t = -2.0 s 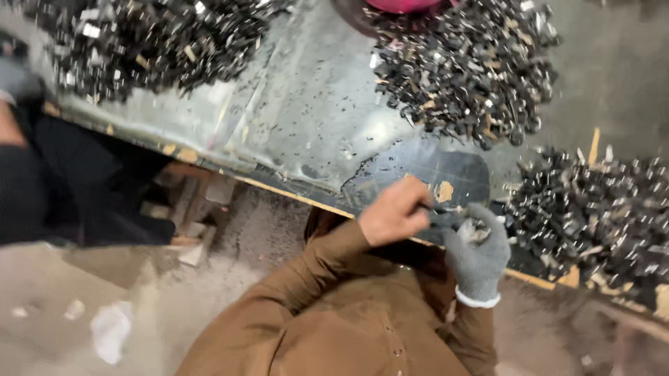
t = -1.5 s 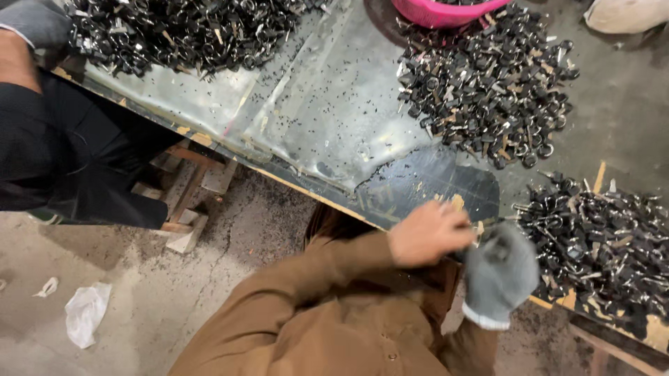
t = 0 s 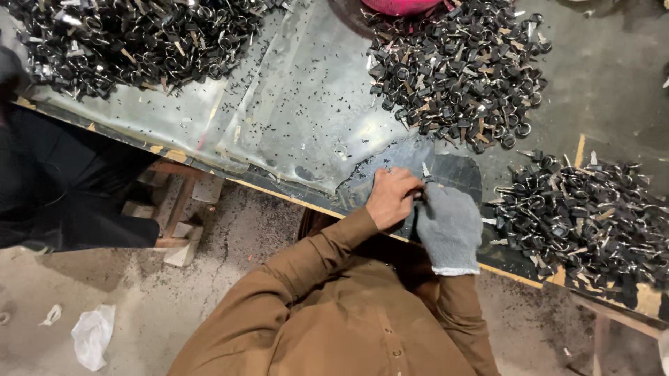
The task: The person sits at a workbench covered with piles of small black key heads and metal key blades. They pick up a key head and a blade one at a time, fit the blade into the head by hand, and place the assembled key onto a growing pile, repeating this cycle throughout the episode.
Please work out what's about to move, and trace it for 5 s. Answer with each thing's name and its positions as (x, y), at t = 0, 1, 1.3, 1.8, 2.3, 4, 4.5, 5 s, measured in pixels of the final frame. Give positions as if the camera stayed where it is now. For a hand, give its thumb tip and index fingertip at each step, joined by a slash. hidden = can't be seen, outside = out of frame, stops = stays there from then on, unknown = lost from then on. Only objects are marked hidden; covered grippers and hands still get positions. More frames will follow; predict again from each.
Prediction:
tape-wrapped trimming blade: hidden hidden (438, 224) (460, 240) (431, 219) (472, 250) (466, 246) (461, 243)
black-headed keys on ring: (426, 179) (411, 205) (408, 199) (421, 247) (423, 196) hidden hidden hidden
left hand: (419, 190)/(429, 182) (405, 211)/(415, 188) (399, 214)/(414, 192) (411, 252)/(423, 237) (407, 211)/(413, 204) unknown
right hand: (422, 202)/(429, 198) (409, 216)/(413, 200) (438, 214)/(444, 195) (439, 230)/(463, 208) (427, 223)/(435, 206) (450, 247)/(484, 226) (445, 241)/(472, 220) (441, 240)/(468, 221)

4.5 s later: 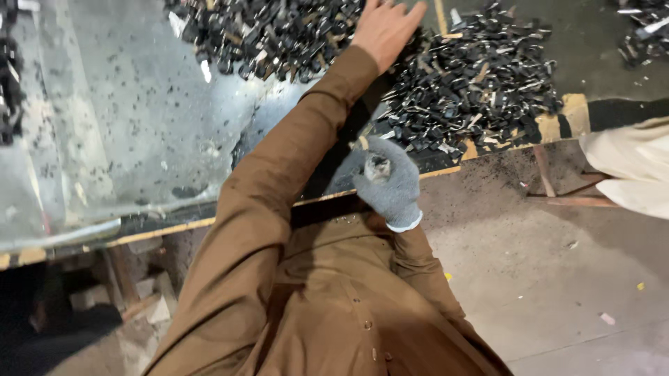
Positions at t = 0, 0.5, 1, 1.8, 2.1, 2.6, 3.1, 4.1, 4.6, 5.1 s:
tape-wrapped trimming blade: (377, 168) (372, 168) (344, 196) (333, 170) (329, 160) (314, 152) (304, 159) (369, 164) (359, 164) (365, 169)
black-headed keys on ring: hidden hidden (324, 198) (308, 143) (314, 139) (306, 131) (303, 152) hidden hidden hidden
right hand: (358, 173)/(371, 140) (354, 174)/(368, 143) (325, 197)/(326, 174) (319, 167)/(317, 153) (323, 165)/(322, 143) (316, 160)/(312, 144) (306, 167)/(302, 151) (353, 180)/(376, 137) (343, 182)/(364, 139) (346, 177)/(362, 142)

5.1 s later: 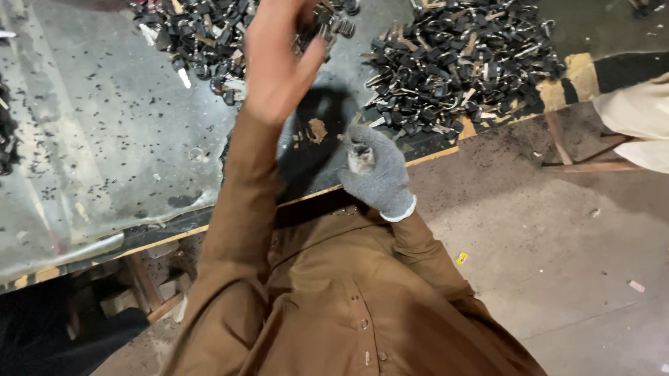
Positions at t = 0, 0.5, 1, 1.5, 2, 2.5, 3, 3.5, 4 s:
tape-wrapped trimming blade: (361, 159) (341, 198) (334, 171) (340, 170) (346, 168) (352, 167) (328, 148) (322, 150) (317, 152)
black-headed keys on ring: (324, 26) (320, 204) (303, 141) (299, 142) (291, 134) (321, 182) (304, 133) (295, 141) (297, 135)
left hand: (301, 60)/(291, 20) (310, 208)/(315, 195) (303, 160)/(301, 152) (301, 163)/(300, 156) (295, 158)/(295, 145) (327, 190)/(318, 173) (308, 146)/(298, 134) (293, 162)/(299, 150) (297, 153)/(295, 145)
right hand: (342, 168)/(354, 130) (321, 204)/(317, 175) (326, 174)/(325, 153) (312, 163)/(308, 145) (302, 158)/(301, 146) (326, 181)/(338, 138) (331, 160)/(330, 140) (307, 164)/(302, 149) (312, 156)/(307, 136)

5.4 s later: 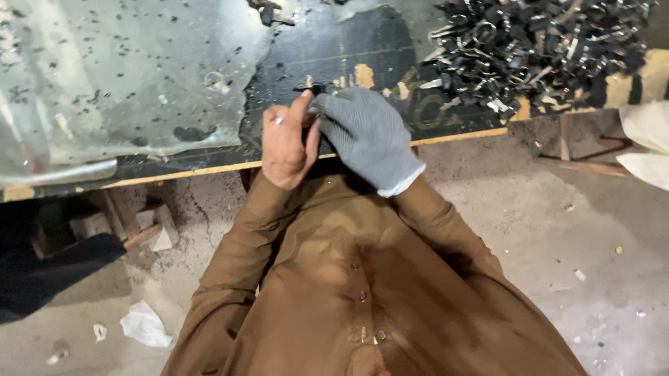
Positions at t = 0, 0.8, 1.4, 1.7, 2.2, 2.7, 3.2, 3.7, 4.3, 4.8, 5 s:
tape-wrapped trimming blade: (317, 111) (412, 112) (384, 102) (363, 118) (357, 109) (362, 119) (367, 129) (372, 139) (350, 125) (348, 120) (348, 117)
black-headed keys on ring: hidden hidden (342, 101) (348, 85) (346, 81) (346, 73) (334, 83) (335, 136) (335, 87) stops
right hand: (330, 120)/(323, 102) (388, 128)/(422, 76) (372, 108)/(383, 88) (359, 126)/(364, 96) (350, 113)/(350, 98) (342, 110)/(347, 100) (337, 124)/(336, 98) (351, 151)/(359, 105) (350, 133)/(351, 108) (337, 120)/(339, 106) (339, 123)/(338, 97)

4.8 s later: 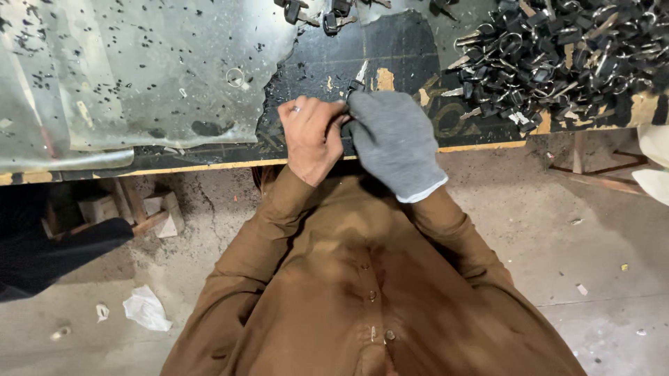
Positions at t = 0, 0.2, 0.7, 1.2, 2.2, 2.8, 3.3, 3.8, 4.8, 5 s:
tape-wrapped trimming blade: (367, 124) (367, 121) (413, 129) (430, 119) (397, 152) (371, 125) (372, 120) (370, 119) (382, 124) (375, 119)
black-headed keys on ring: (355, 87) (355, 88) (347, 119) hidden hidden hidden hidden hidden hidden hidden
black-headed keys on ring: hidden hidden hidden hidden (371, 156) (357, 102) (357, 86) (346, 90) (368, 92) (367, 92)
left hand: (339, 117)/(342, 107) (341, 116)/(345, 105) (338, 120)/(351, 107) outside (367, 167)/(380, 158) (335, 121)/(346, 108) (342, 112)/(345, 101) (319, 117)/(334, 88) (350, 114)/(353, 103) (343, 119)/(352, 107)
right hand: (356, 124)/(358, 109) (358, 126)/(359, 101) (395, 134)/(415, 84) (402, 128)/(440, 83) (370, 160)/(381, 109) (367, 127)/(370, 104) (362, 122)/(365, 96) (363, 132)/(367, 91) (379, 135)/(387, 120) (372, 125)/(380, 92)

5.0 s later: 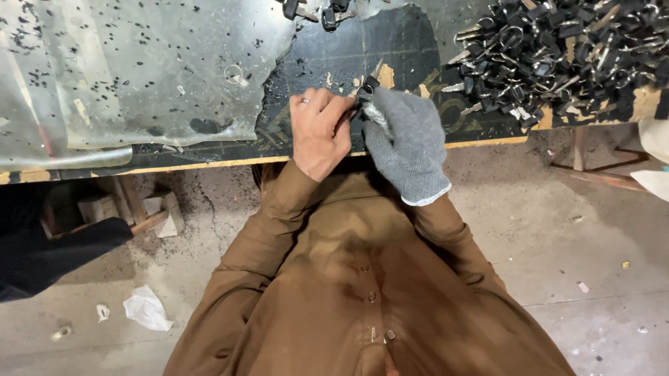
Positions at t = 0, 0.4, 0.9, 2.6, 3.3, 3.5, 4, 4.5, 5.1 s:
tape-wrapped trimming blade: (375, 116) (375, 114) (375, 110) (438, 117) (404, 103) (388, 115) (382, 108) (378, 101) hidden
black-headed keys on ring: (367, 89) (357, 102) (365, 81) hidden hidden hidden hidden hidden hidden
black-headed keys on ring: hidden hidden hidden hidden (377, 85) (371, 88) (369, 84) (359, 74) (358, 81)
right hand: (372, 122)/(381, 88) (362, 115)/(364, 105) (365, 117)/(369, 92) (411, 132)/(448, 82) (386, 112)/(412, 72) (380, 124)/(386, 97) (374, 111)/(380, 86) (370, 111)/(375, 88) (367, 112)/(365, 86)

